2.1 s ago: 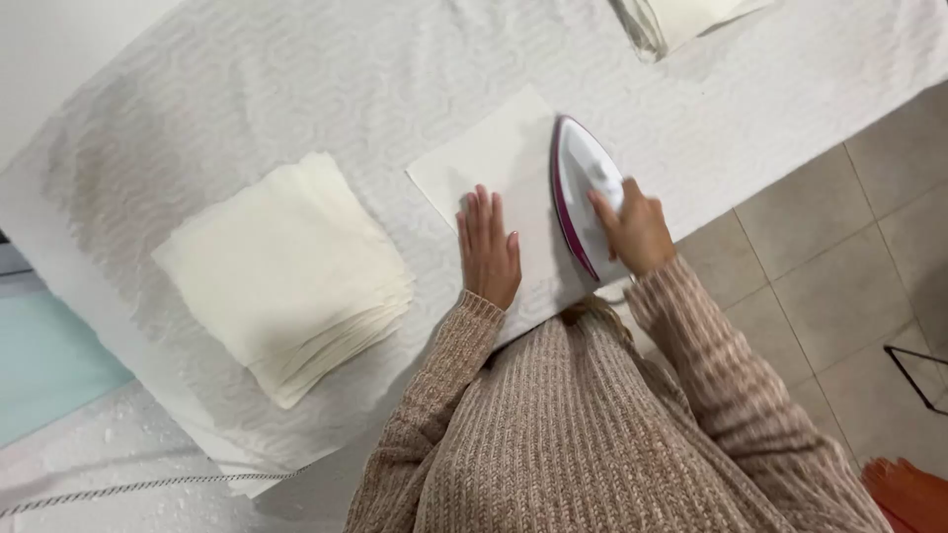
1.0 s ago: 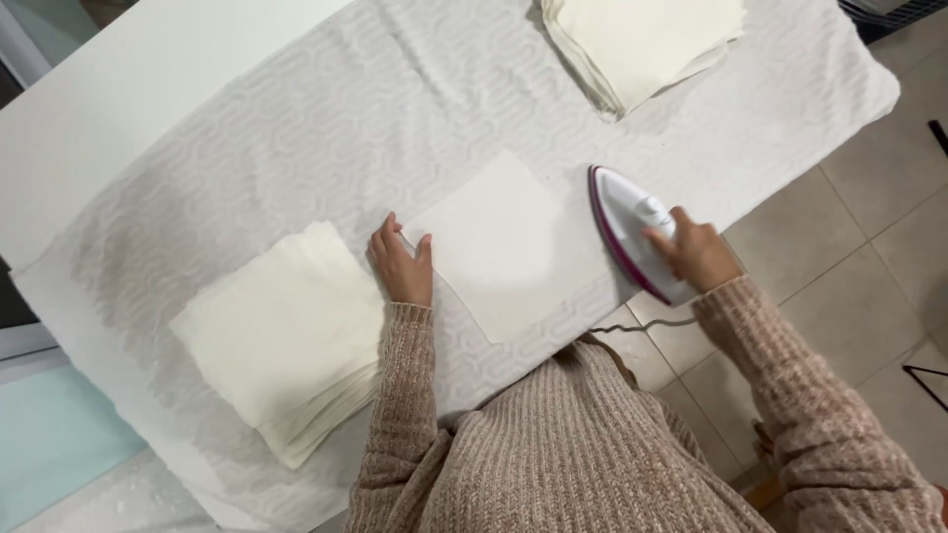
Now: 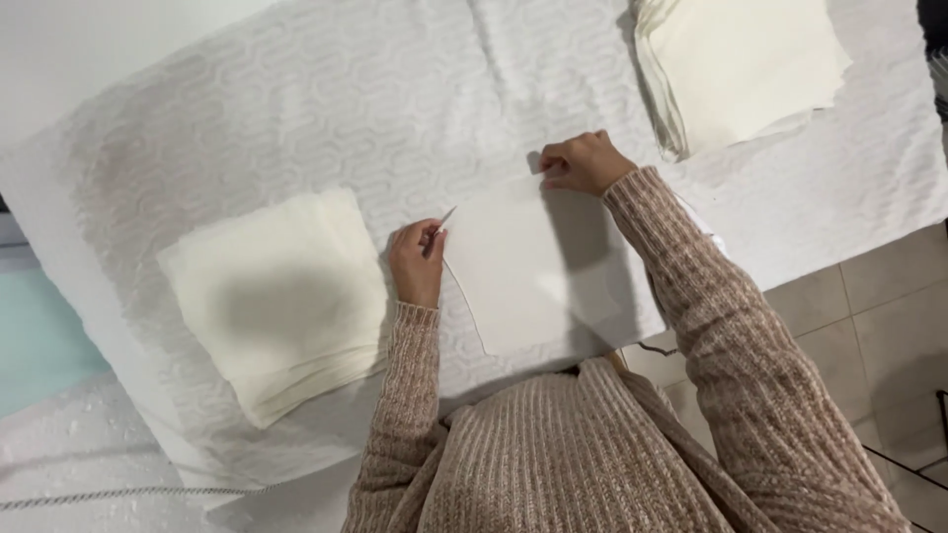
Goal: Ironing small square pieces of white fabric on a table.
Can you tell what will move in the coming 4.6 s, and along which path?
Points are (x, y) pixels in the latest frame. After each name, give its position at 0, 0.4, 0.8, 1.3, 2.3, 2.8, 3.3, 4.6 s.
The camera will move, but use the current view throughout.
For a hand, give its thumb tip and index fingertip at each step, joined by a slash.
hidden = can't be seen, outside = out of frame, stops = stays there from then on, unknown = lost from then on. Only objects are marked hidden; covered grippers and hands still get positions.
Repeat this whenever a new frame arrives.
white fabric square: (533, 264) (526, 277) (512, 316) (508, 284) (506, 284) (502, 286) (511, 286) (510, 288)
left hand: (446, 236)/(439, 225) (432, 248)/(430, 243) (428, 255)/(418, 247) (502, 190)/(505, 182) (497, 182)/(503, 183) (505, 195)/(505, 185) (575, 244)/(520, 175) (569, 253)/(515, 177)
right hand: (548, 186)/(545, 169) (585, 214)/(584, 205) (611, 319)/(609, 309) (585, 276)/(591, 273) (586, 274)/(587, 274) (586, 277)/(586, 280) (587, 275)/(587, 274) (686, 248)/(704, 241)

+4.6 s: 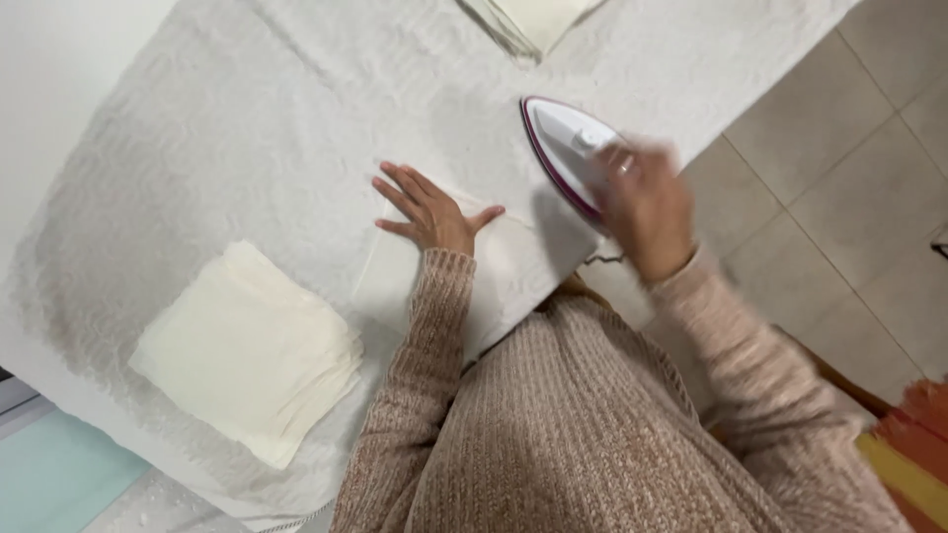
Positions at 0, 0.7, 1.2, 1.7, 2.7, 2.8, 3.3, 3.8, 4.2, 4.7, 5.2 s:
white and magenta iron: (584, 160) (592, 243) (570, 237) (524, 221) (465, 185) (454, 178) (536, 223) (589, 247) (549, 224) (639, 258) (488, 193)
white fabric square: (452, 274) (447, 269) (444, 262) (444, 260) (446, 265) (445, 265) (454, 260) (455, 256) (451, 260) (453, 253) (460, 258)
left hand: (497, 213)/(404, 167) (497, 209)/(403, 166) (446, 183)/(400, 161) (420, 196)/(400, 160) (386, 209)/(349, 185) (389, 209)/(353, 184) (430, 191)/(411, 156) (430, 189)/(410, 156) (428, 190)/(407, 156) (434, 187)/(410, 153) (448, 236)/(410, 210)
right hand: (590, 165)/(606, 149) (586, 263)/(607, 238) (565, 250)/(587, 231) (520, 232)/(545, 213) (461, 191)/(491, 171) (449, 182)/(477, 165) (529, 231)/(559, 217) (585, 258)/(612, 242) (540, 233)/(566, 215) (635, 263)/(664, 247) (477, 199)/(508, 179)

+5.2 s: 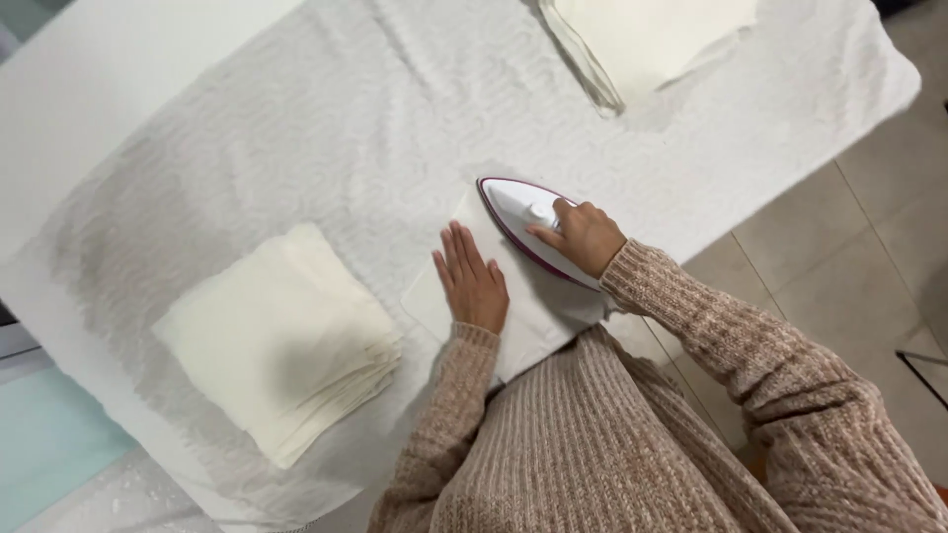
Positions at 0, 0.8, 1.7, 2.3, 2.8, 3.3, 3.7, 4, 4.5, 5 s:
white and magenta iron: (541, 227) (626, 203) (640, 212) stops
white fabric square: (501, 281) (507, 281) (454, 249) (438, 236) (453, 242) (452, 238) stops
left hand: (492, 259)/(465, 227) (495, 214)/(465, 194) (378, 225)/(366, 213) (423, 317)/(399, 308) (434, 332)/(422, 325) (425, 344)/(421, 333) (437, 344)/(434, 333) (439, 335)/(433, 335) (437, 336)/(435, 336) (440, 346)/(446, 328)
right hand: (529, 230)/(558, 218) (622, 199)/(651, 174) (477, 179)/(471, 165) (531, 284)/(523, 279) (537, 283)/(536, 279) (434, 336)/(435, 335) (434, 334)/(435, 328) (436, 332)/(436, 325) (450, 329)/(450, 321) (471, 315)/(472, 308)

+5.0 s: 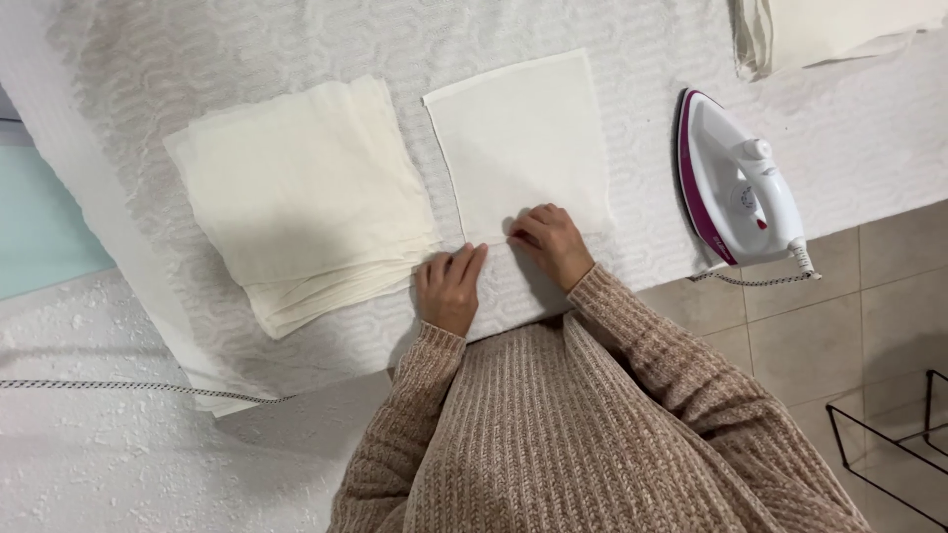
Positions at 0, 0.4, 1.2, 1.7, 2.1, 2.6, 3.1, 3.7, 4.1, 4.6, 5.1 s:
white and magenta iron: (738, 181) (738, 181) (599, 283) (546, 271) (535, 265) (557, 277) (578, 283) (732, 197) (756, 210) stops
white fabric square: (520, 147) (518, 148) (518, 135) (523, 132) (545, 122) (543, 139) (530, 143) (505, 158) (513, 159) (509, 158) (502, 157)
left hand: (472, 261)/(484, 244) (476, 264)/(491, 241) (481, 254)/(493, 230) (462, 258)/(470, 232) (448, 261)/(459, 235) (486, 261)/(499, 257) (504, 269)/(512, 245) (534, 292)/(542, 254) (556, 288)/(558, 250) stops
right hand: (511, 240)/(514, 232) (512, 233)/(515, 225) (595, 301)/(614, 271) (539, 288)/(560, 280) (528, 287)/(551, 271) (548, 294)/(571, 288) (565, 297)/(590, 286) (744, 206)/(769, 163) (566, 243)/(561, 235) (572, 238)/(577, 225) (598, 226)/(603, 216)

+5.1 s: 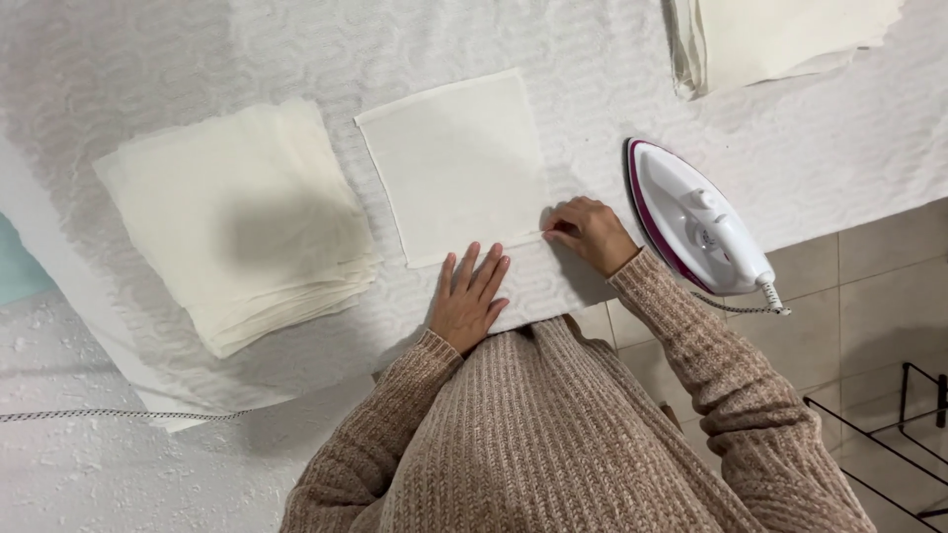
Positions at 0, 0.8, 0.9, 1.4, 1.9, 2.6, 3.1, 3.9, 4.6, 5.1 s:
white and magenta iron: (692, 219) (692, 219) (692, 219) (677, 231) (609, 252) (520, 250) (529, 236) (495, 250) (512, 247) (573, 240)
left hand: (507, 294)/(508, 255) (548, 288)/(550, 247) (547, 287)/(549, 247) (548, 285)/(552, 248) (502, 278)/(502, 248) (444, 293)/(414, 267) (442, 293)/(412, 268) (419, 301)/(375, 288) (434, 305)/(399, 275) (422, 268)/(391, 250)
right hand: (548, 235)/(552, 226) (553, 235)/(557, 221) (579, 218)/(574, 205) (672, 241)/(694, 210) (600, 278)/(619, 248) (519, 277)/(527, 243) (521, 258)/(538, 224) (490, 276)/(502, 240) (505, 270)/(519, 234) (566, 253)/(584, 223)

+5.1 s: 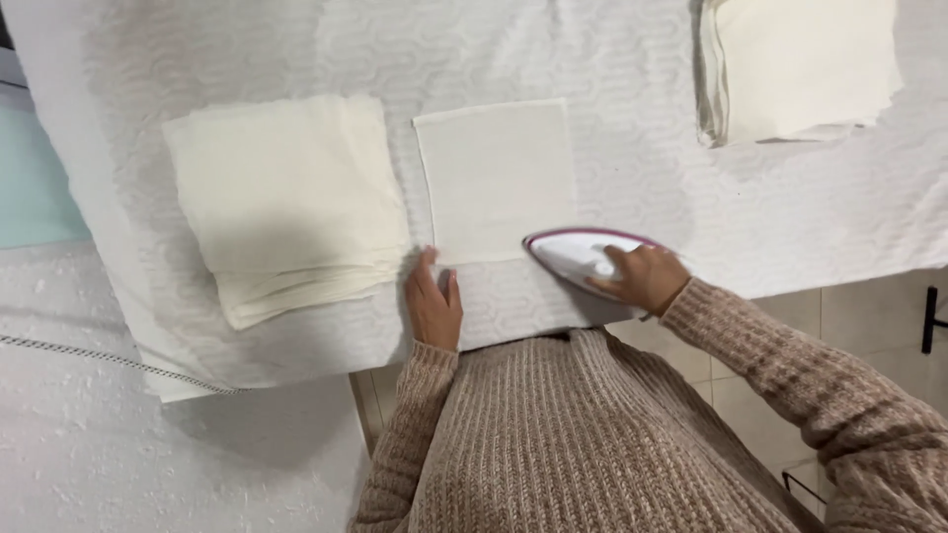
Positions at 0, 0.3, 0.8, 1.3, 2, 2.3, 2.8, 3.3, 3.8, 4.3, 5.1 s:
white and magenta iron: (598, 264) (657, 241) (722, 249) (722, 249) (722, 249) (722, 249) (718, 222) (762, 233) (806, 237) stops
white fabric square: (498, 181) (487, 185) (492, 197) (512, 187) (814, 41) (804, 76) (836, 49) stops
white fabric square: (286, 188) (286, 188) (286, 188) (286, 188) (286, 188) (286, 188) (286, 188) (286, 188) (334, 182) (425, 221) (604, 193)
left hand: (452, 270)/(427, 248) (453, 252)/(419, 236) (458, 256)/(437, 261) (444, 230)/(407, 199) outside outside (640, 197)/(645, 178) (394, 266)/(380, 244) (394, 257)/(395, 249) (375, 221)/(378, 205) (547, 122)/(562, 126)
right hand: (587, 277)/(605, 253) (643, 243)/(668, 228) (439, 128)/(429, 102) (497, 114)/(491, 83) (902, 115)/(903, 111) (866, 127)/(880, 123) (713, 248)/(729, 213) (766, 236)/(788, 197) (417, 260)/(404, 232) (550, 226)/(547, 220) (597, 291)/(601, 288)

